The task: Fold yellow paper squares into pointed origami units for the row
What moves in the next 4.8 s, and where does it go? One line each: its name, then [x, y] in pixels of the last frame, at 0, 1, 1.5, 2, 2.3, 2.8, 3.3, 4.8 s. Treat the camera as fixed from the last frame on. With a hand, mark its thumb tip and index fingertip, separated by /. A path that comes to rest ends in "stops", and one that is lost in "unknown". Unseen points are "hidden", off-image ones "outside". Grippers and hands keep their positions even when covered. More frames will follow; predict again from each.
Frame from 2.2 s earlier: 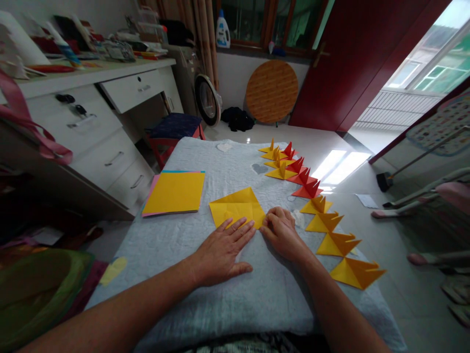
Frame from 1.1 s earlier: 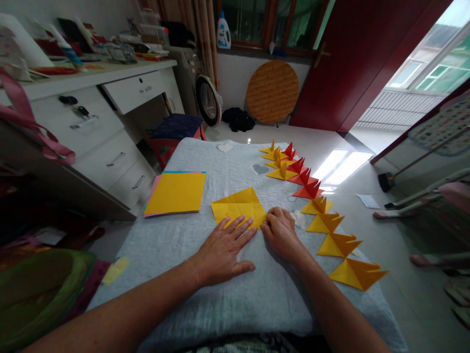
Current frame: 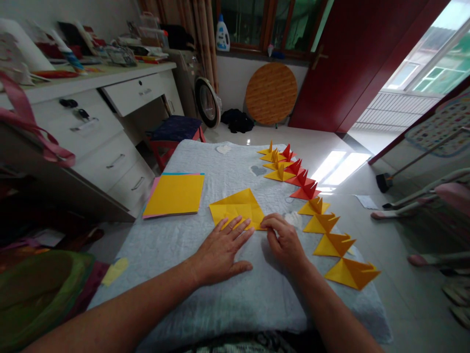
creased yellow paper sheet: [238, 209] [238, 210] [238, 211] [234, 211] [235, 210] [235, 212] [231, 197] [229, 205]
left hand: [253, 268]/[255, 232] [229, 263]/[223, 235] [226, 259]/[220, 235] [214, 239]/[216, 231] [210, 236]/[214, 214] [205, 233]/[219, 219] [217, 233]/[216, 205] [218, 224]/[220, 211]
right hand: [272, 228]/[261, 229] [231, 255]/[231, 230] [268, 250]/[267, 231] [250, 227]/[245, 212] [252, 223]/[247, 227] [260, 222]/[252, 225] [252, 226]/[246, 208] [257, 225]/[250, 202]

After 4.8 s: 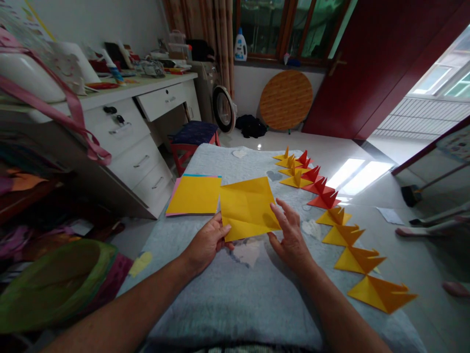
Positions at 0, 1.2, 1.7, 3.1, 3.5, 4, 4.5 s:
creased yellow paper sheet: [248, 209] [254, 219] stops
left hand: [237, 227]/[238, 214] [226, 234]/[235, 210] [229, 232]/[234, 232] [228, 231]/[228, 233] [228, 231]/[227, 234] [225, 229]/[224, 233] [224, 228]/[224, 233]
right hand: [275, 231]/[269, 207] [266, 249]/[250, 239] [260, 245]/[253, 242] [262, 237]/[264, 249] [264, 234]/[266, 243] stops

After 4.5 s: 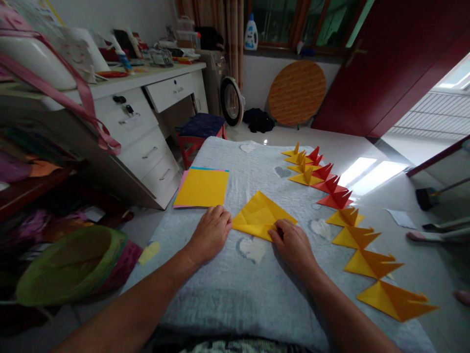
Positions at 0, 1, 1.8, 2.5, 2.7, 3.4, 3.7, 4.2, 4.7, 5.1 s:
left hand: [231, 222]/[230, 228] [250, 257]/[246, 233] [254, 264]/[244, 234] [252, 266]/[240, 233] [251, 265]/[239, 233] [259, 274]/[253, 235] [258, 274]/[252, 236] [260, 271]/[251, 234] [258, 268]/[254, 236] [251, 259]/[244, 235]
right hand: [273, 229]/[276, 237] [272, 230]/[277, 238] [272, 230]/[276, 237] [273, 230]/[276, 237] [272, 230]/[276, 238] [272, 230]/[276, 238] [274, 229]/[277, 238] [275, 228]/[277, 236] [270, 232]/[268, 236] [258, 248]/[248, 230]

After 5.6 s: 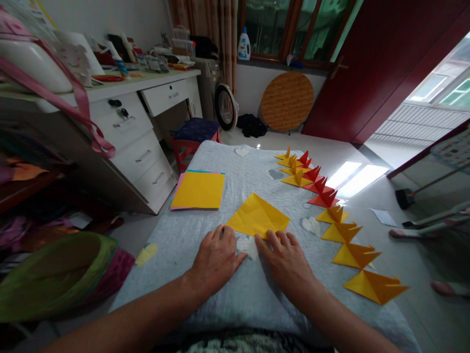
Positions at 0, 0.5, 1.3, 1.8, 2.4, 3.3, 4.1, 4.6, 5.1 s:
left hand: [243, 253]/[233, 237] [240, 250]/[230, 239] [244, 240]/[254, 224] [242, 227]/[247, 229] [241, 231]/[246, 230] [232, 228]/[234, 231] [230, 229]/[232, 233] [231, 225]/[230, 229] [230, 226]/[230, 229]
right hand: [266, 251]/[256, 237] [293, 259]/[280, 245] [270, 239]/[267, 240] [277, 235]/[269, 221] [265, 239]/[264, 244] [269, 241]/[258, 237] [266, 234]/[266, 245] [268, 232]/[271, 242] [268, 233]/[273, 240]

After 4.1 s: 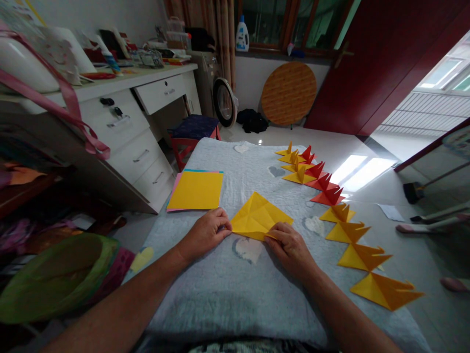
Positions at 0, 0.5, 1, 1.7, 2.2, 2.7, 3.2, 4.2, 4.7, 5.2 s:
right hand: [266, 236]/[267, 247] [269, 234]/[272, 244] [269, 234]/[274, 242] [270, 235]/[275, 243] [270, 234]/[275, 242] [271, 232]/[275, 242] [274, 231]/[275, 239] [273, 232]/[270, 231] [264, 246]/[245, 231] [254, 244]/[236, 233]

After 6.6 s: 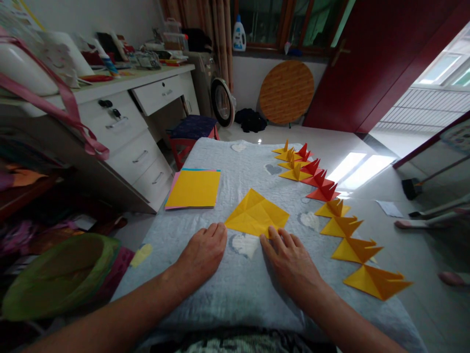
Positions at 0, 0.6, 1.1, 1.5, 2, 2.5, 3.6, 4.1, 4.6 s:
left hand: [216, 242]/[225, 233] [212, 240]/[221, 233] [245, 238]/[255, 214] [243, 228]/[248, 229] [234, 222]/[239, 219] [238, 231]/[242, 234] [223, 227]/[231, 230] [233, 232]/[235, 233] [230, 232]/[229, 233]
right hand: [274, 252]/[262, 237] [297, 255]/[282, 247] [269, 233]/[268, 234] [273, 232]/[270, 214] [278, 233]/[273, 237] [269, 238]/[264, 244] [261, 248]/[262, 253] [263, 243]/[261, 248] [260, 241]/[261, 248]

